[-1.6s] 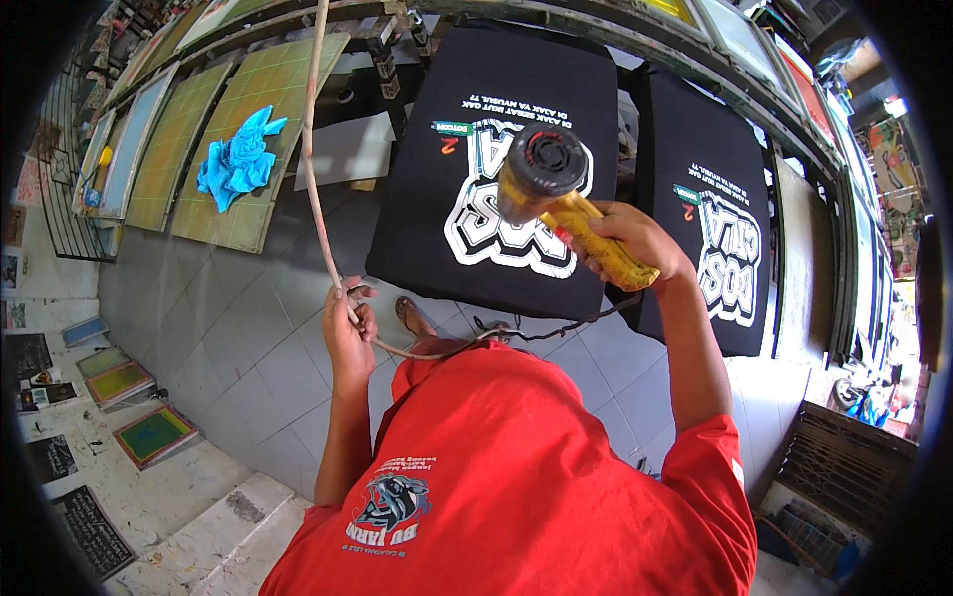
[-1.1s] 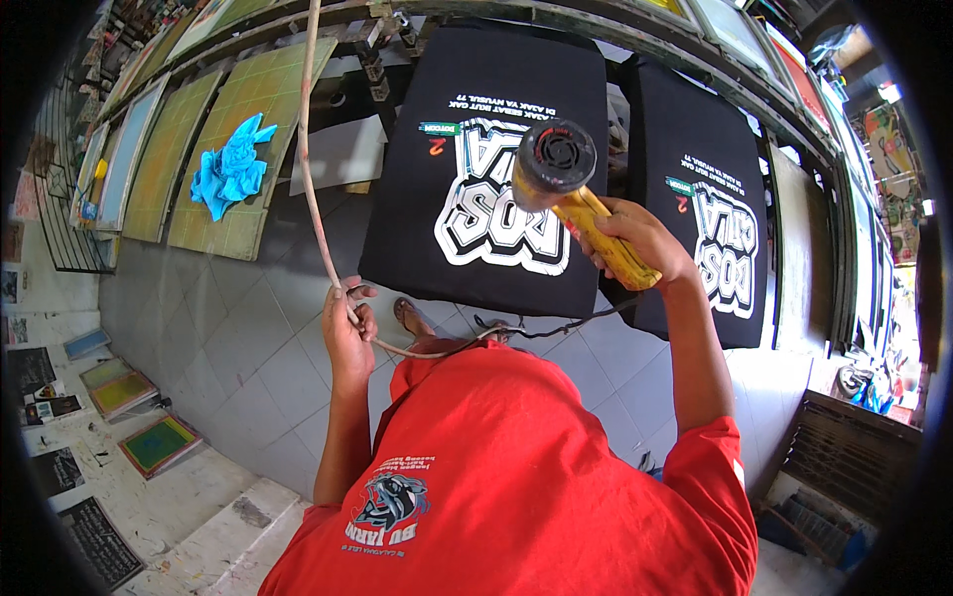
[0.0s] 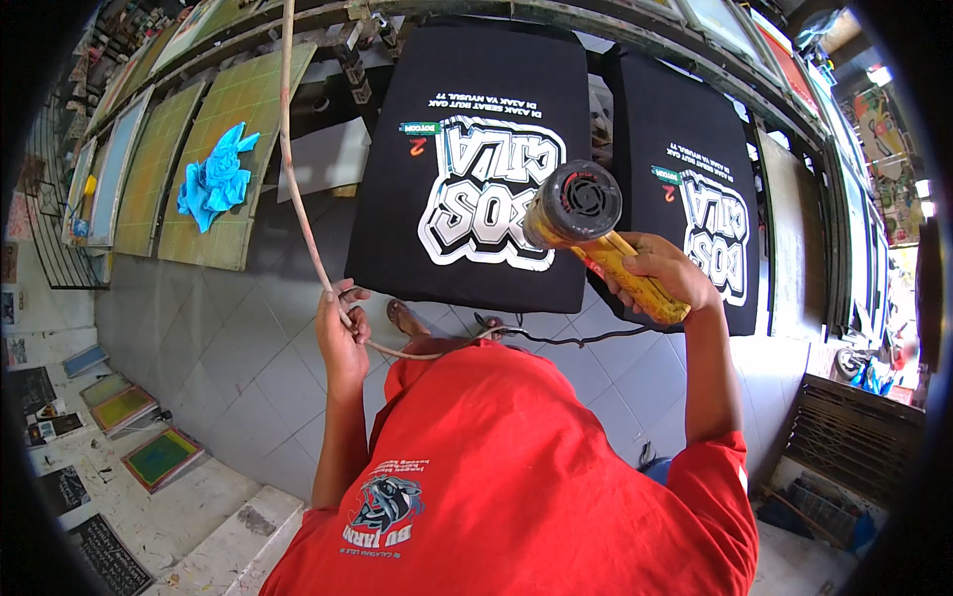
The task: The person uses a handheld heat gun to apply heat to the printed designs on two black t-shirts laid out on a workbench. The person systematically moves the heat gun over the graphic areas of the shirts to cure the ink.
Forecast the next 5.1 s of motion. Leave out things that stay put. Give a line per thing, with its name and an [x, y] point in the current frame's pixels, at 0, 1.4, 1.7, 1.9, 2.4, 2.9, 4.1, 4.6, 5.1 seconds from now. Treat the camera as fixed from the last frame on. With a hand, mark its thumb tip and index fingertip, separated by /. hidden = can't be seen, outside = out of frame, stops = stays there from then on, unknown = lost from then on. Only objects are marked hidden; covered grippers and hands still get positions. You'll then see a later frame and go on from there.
yellow heat gun: [590, 235] [739, 196] [750, 182] [747, 171] [738, 170] [738, 174] [744, 188] [748, 198] [753, 216]
beige power cord: [308, 238] [376, 203] [391, 202] [407, 211] [401, 211] [399, 211] [413, 210] [416, 208] [433, 224]
left hand: [327, 294]/[349, 283] [410, 280]/[439, 273] [463, 308]/[487, 295] [491, 327]/[509, 310] [501, 332]/[516, 315] [501, 334]/[514, 315] [509, 331]/[524, 312] [513, 332]/[527, 313] [517, 332]/[530, 312]
right hand: [626, 260]/[603, 259] [764, 228]/[742, 212] [769, 206]/[751, 195] [762, 191]/[746, 190] [753, 189]/[737, 186] [753, 193]/[736, 190] [762, 207]/[743, 203] [764, 218]/[745, 212] [769, 236]/[749, 228]

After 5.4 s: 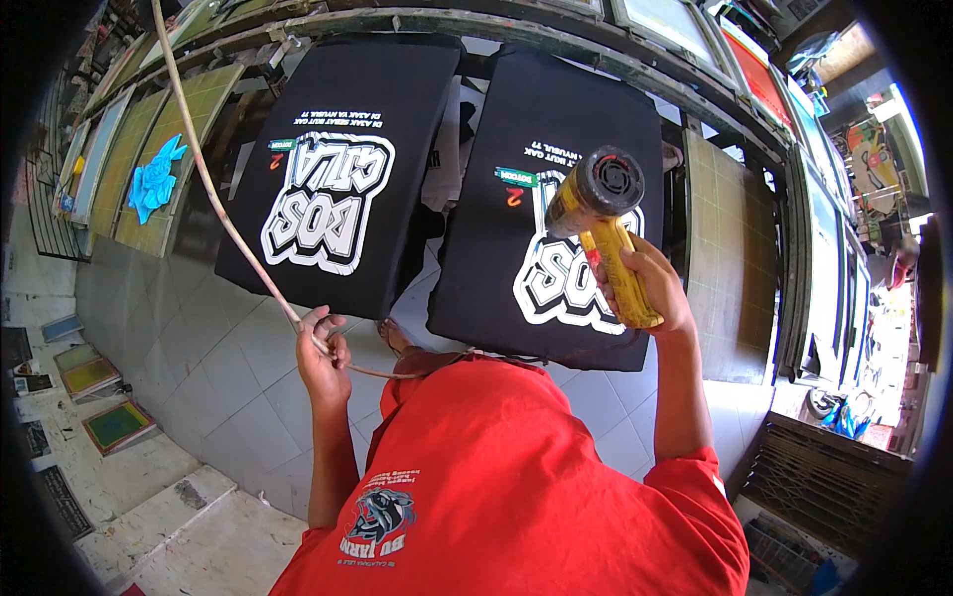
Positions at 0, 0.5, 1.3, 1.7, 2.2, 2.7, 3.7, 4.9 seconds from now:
yellow heat gun: [605, 223] [598, 196] [592, 223] [592, 238] [591, 253] [595, 263] [584, 302] [607, 336]
right hand: [627, 250]/[605, 241] [618, 223]/[599, 219] [617, 249]/[594, 242] [618, 264]/[592, 258] [617, 279]/[592, 269] [621, 289]/[596, 279] [607, 339]/[584, 321] [628, 368]/[606, 350]

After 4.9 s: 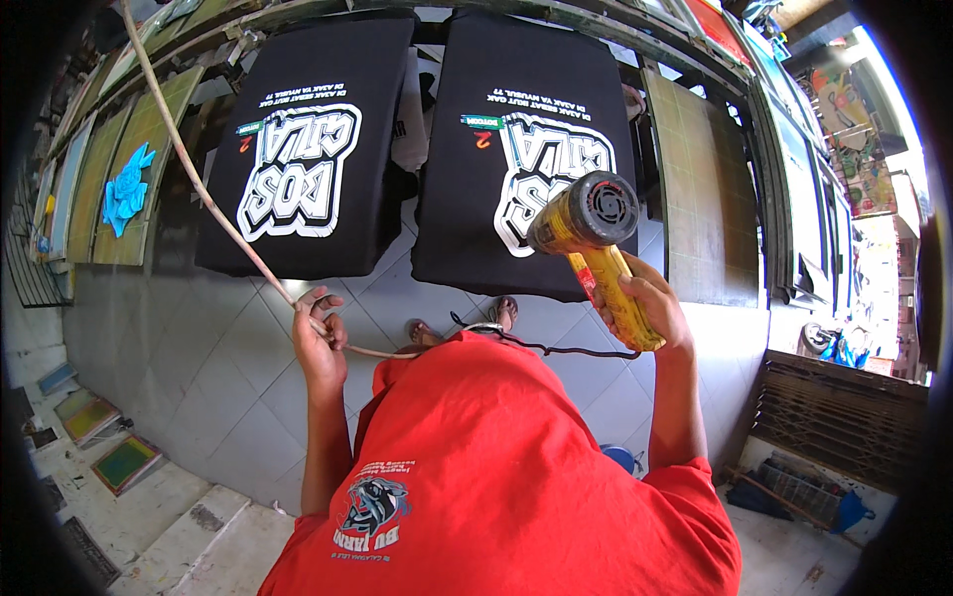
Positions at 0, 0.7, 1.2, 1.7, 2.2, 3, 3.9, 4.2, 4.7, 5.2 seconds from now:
yellow heat gun: [596, 247] [626, 242] [643, 241] [656, 249] [672, 259] [676, 247] [677, 220] [676, 205] [676, 183] [672, 154]
beige power cord: [213, 209] [242, 184] [250, 175] [264, 160] [278, 154] [273, 162] [275, 176] [269, 183] [270, 200] [267, 210]
left hand: [297, 304]/[323, 292] [329, 290]/[352, 278] [341, 279]/[367, 270] [355, 270]/[380, 263] [368, 266]/[392, 259] [372, 272]/[397, 262] [382, 282]/[403, 271] [383, 287]/[405, 274] [388, 295]/[408, 280] [390, 301]/[408, 285]
right hand: [623, 275]/[597, 264] [649, 275]/[621, 257] [664, 270]/[638, 260] [678, 279]/[653, 262] [693, 290]/[670, 271] [698, 275]/[673, 256] [697, 247]/[673, 231] [695, 230]/[671, 213] [697, 204]/[673, 192] [695, 174]/[674, 170]

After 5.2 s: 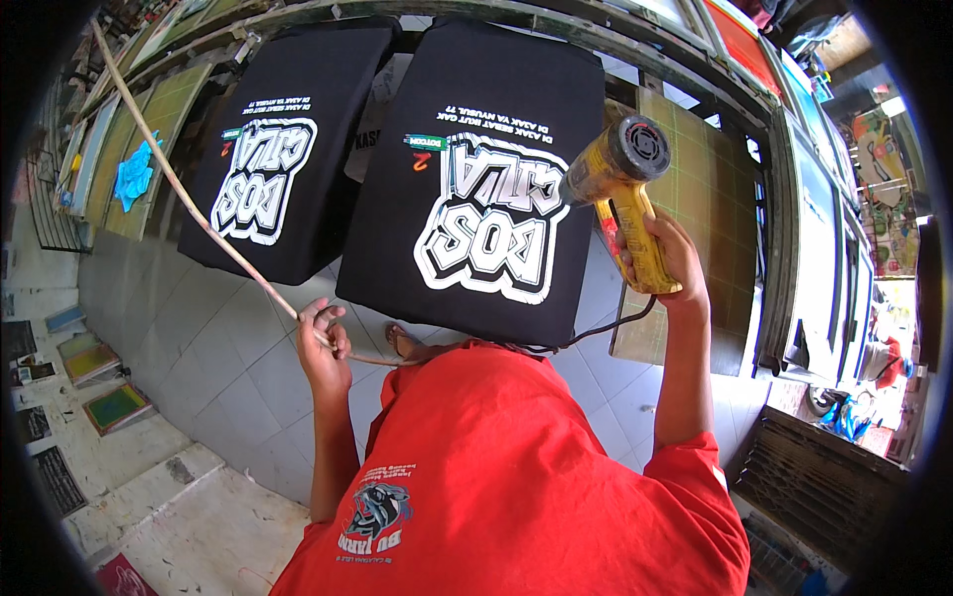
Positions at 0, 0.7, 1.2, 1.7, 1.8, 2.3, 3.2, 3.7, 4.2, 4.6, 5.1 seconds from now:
yellow heat gun: [624, 189] [607, 148] [567, 129] [521, 111] [512, 110] [484, 108] [543, 131] [554, 151] [597, 181] [578, 146] [553, 163]
beige power cord: [205, 226] [194, 215] [203, 190] [201, 181] [200, 183] [189, 179] [193, 179] [196, 174] [204, 189] [200, 201] [188, 224]
left hand: [300, 315]/[325, 301] [290, 306]/[313, 296] [280, 284]/[305, 279] [270, 275]/[296, 270] [268, 275]/[292, 269] [267, 277]/[288, 270] [270, 281]/[295, 276] [278, 282]/[302, 278] [282, 294]/[308, 289] [287, 308]/[312, 301] [289, 327]/[311, 318]
right hand: [648, 216]/[626, 210] [632, 169]/[611, 170] [593, 145]/[574, 145] [546, 128]/[528, 130] [540, 126]/[521, 128] [511, 125]/[495, 127] [566, 154]/[548, 150] [576, 178]/[558, 175] [621, 203]/[602, 196] [597, 171]/[579, 168] [585, 185]/[564, 181]

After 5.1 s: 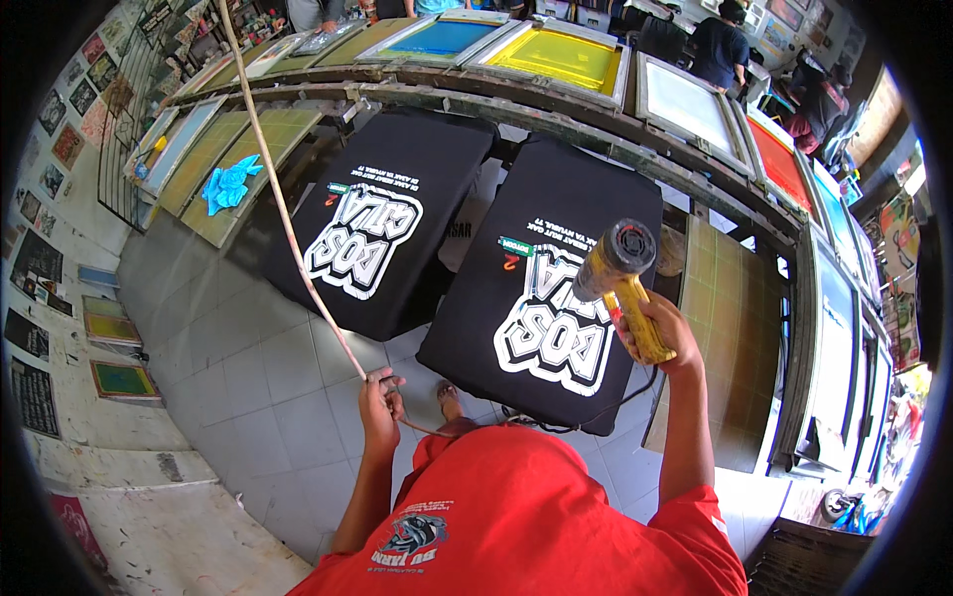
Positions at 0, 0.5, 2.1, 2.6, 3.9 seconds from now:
yellow heat gun: [622, 280] [656, 295] [647, 306] [646, 273] [649, 326]
beige power cord: [296, 253] [311, 245] [309, 246] [306, 246] [322, 247]
left hand: [369, 374]/[388, 372] [380, 368]/[400, 367] [380, 373]/[398, 371] [377, 376]/[394, 373] [389, 373]/[406, 371]
right hand: [645, 299]/[628, 295] [672, 318]/[656, 313] [671, 329]/[652, 317] [661, 294]/[645, 288] [673, 349]/[653, 330]

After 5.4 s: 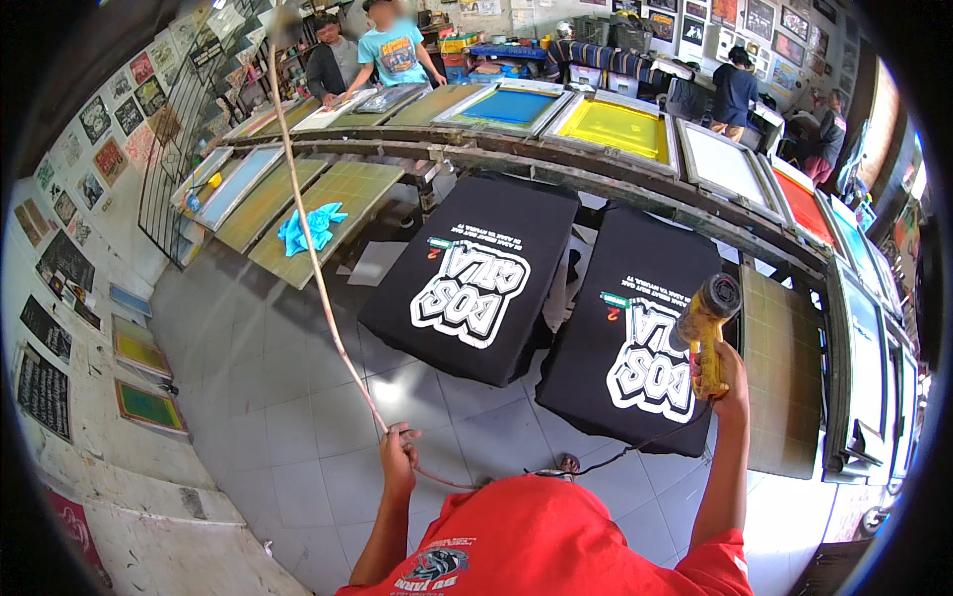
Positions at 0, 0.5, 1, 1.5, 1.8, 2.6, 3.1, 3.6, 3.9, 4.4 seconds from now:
yellow heat gun: [706, 325] [694, 291] [681, 304] [720, 339] [714, 344] [704, 291] [681, 391] [518, 410] [393, 414] [278, 402]
beige power cord: [328, 313] [363, 301] [377, 297] [369, 292] [379, 287] [335, 290] [374, 347] [318, 383] [286, 385] [448, 278]
left hand: [392, 428]/[405, 426] [427, 425]/[438, 424] [444, 425]/[453, 425] [440, 421]/[452, 421] [438, 418]/[450, 418] [435, 429]/[445, 430] [425, 442]/[436, 440] [351, 472]/[361, 468] [327, 502]/[334, 495] [278, 443]/[311, 436]
right hand: [719, 340]/[705, 344] [710, 303]/[698, 310] [699, 319]/[683, 316] [733, 360]/[720, 354] [729, 363]/[715, 359] [715, 304]/[702, 309] [684, 419]/[678, 403] [519, 445]/[520, 431] [406, 441]/[407, 424] [291, 416]/[292, 412]

